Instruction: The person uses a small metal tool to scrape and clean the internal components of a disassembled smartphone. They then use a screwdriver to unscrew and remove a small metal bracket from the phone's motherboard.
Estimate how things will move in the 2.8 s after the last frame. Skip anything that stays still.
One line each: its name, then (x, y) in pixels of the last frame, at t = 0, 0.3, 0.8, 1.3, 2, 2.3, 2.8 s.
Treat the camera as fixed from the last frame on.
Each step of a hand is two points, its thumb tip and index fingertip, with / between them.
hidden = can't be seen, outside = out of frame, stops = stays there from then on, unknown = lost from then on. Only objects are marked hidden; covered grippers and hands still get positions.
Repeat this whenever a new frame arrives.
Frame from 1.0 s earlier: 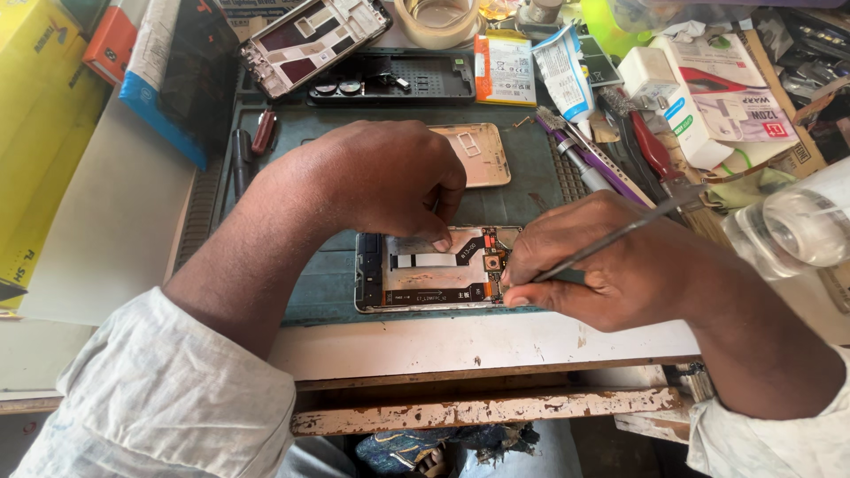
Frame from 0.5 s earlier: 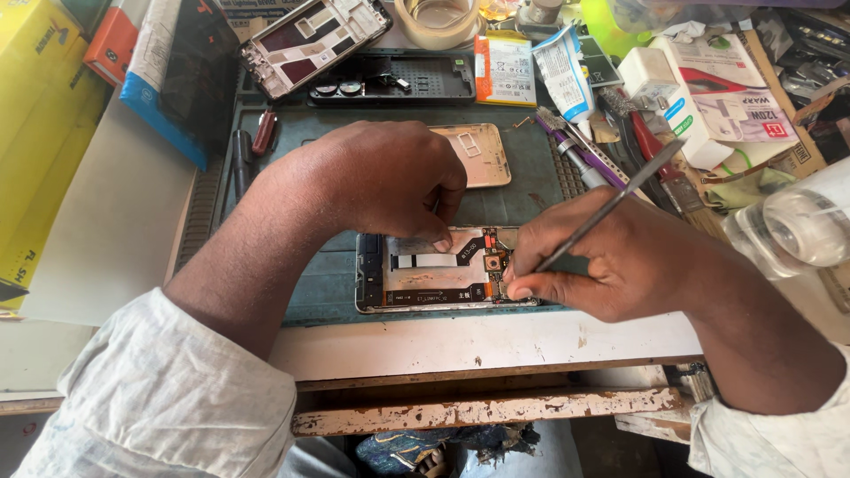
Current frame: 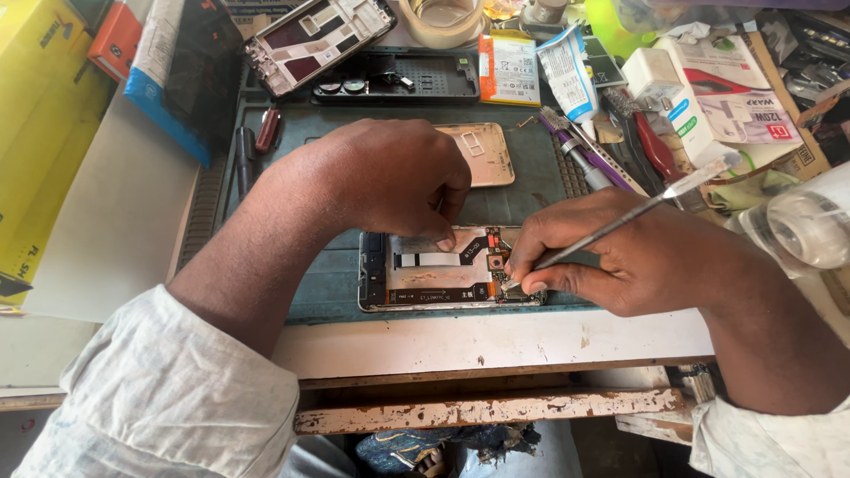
thin metal scraping tool: (615, 228) (596, 209) (580, 198) stops
right hand: (533, 289)/(523, 277) (522, 287)/(520, 278) (518, 282)/(519, 272) stops

